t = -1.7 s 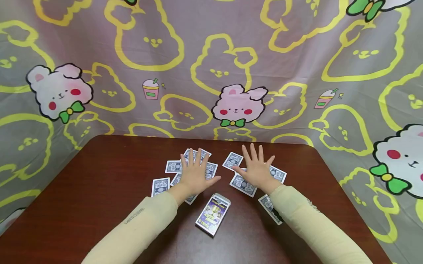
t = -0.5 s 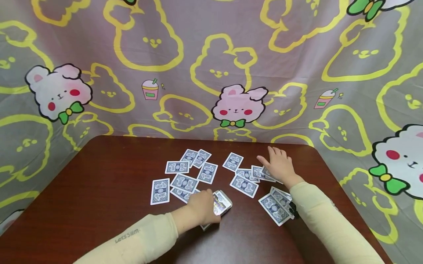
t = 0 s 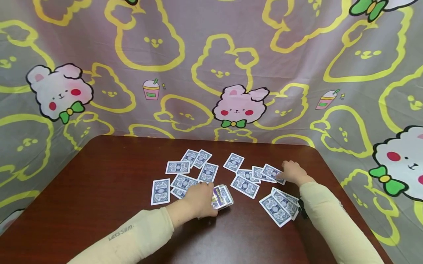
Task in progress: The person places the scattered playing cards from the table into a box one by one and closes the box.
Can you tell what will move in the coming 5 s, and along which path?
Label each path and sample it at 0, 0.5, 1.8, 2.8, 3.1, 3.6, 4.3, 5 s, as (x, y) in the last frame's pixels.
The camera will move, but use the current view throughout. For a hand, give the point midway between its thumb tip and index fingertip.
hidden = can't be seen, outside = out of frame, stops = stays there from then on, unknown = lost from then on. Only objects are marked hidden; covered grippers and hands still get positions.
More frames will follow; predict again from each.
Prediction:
purple playing card box: (217, 198) (218, 196) (218, 188) stops
blue-backed playing card: (274, 174) (274, 174) (253, 170) (241, 186) (241, 186) (238, 186) (236, 186) (233, 185)
left hand: (211, 204) (212, 201) (214, 189) (213, 187) (215, 187) stops
right hand: (281, 174) (282, 180) (259, 170) (246, 184) (246, 184) (242, 182) (239, 181) (239, 184)

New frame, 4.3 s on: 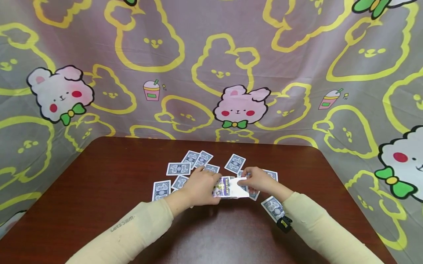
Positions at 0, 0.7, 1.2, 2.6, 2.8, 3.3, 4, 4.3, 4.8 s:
blue-backed playing card: (270, 175) (270, 175) (270, 175) (265, 176) (265, 176) (267, 175) (264, 171) (259, 169) (254, 172)
left hand: (218, 190) (218, 190) (219, 189) (214, 184) stops
right hand: (240, 182) (240, 186) (236, 185) (269, 176) (271, 177) (272, 178) (270, 174) (265, 172) (258, 172)

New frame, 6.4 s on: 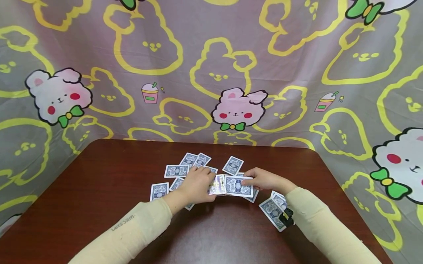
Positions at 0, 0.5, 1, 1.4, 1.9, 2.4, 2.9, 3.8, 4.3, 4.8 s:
blue-backed playing card: (274, 214) (274, 214) (274, 214) (274, 214) (274, 214) (274, 214) (274, 214) (273, 213) (271, 206) (271, 204)
right hand: (243, 186) (241, 188) (237, 187) (239, 184) (237, 187) (231, 187) (229, 187) (274, 215) (275, 210) (274, 205)

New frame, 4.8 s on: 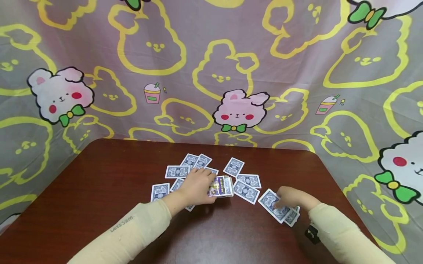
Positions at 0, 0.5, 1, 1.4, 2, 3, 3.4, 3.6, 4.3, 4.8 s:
blue-backed playing card: (274, 205) (267, 186) (262, 182) (252, 182) (243, 184) (242, 190) (240, 191) (240, 191) stops
right hand: (275, 207) (266, 187) (264, 184) (256, 183) (248, 184) (245, 189) (242, 190) stops

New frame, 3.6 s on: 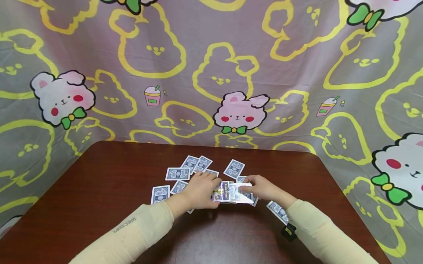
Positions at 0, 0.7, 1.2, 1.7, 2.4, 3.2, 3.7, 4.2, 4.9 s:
blue-backed playing card: (278, 211) (278, 211) (278, 211) (278, 211) (279, 212) (281, 212) (283, 211) (283, 211) (277, 201)
right hand: (242, 189) (245, 192) (242, 193) (239, 191) (232, 193) (279, 211) (286, 215) (284, 209) (275, 196)

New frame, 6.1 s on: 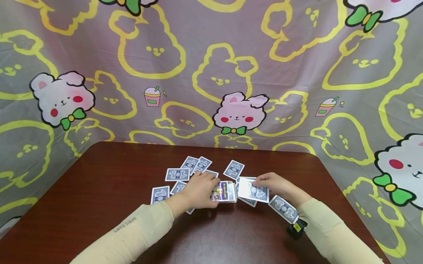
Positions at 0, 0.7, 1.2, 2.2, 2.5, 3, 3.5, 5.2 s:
blue-backed playing card: (253, 190) (247, 191) (245, 195) (239, 193) (239, 193) (237, 192) (236, 193) hidden
right hand: (252, 188) (245, 189) (242, 192) (240, 188) (242, 191) (238, 192) (235, 192) (288, 213)

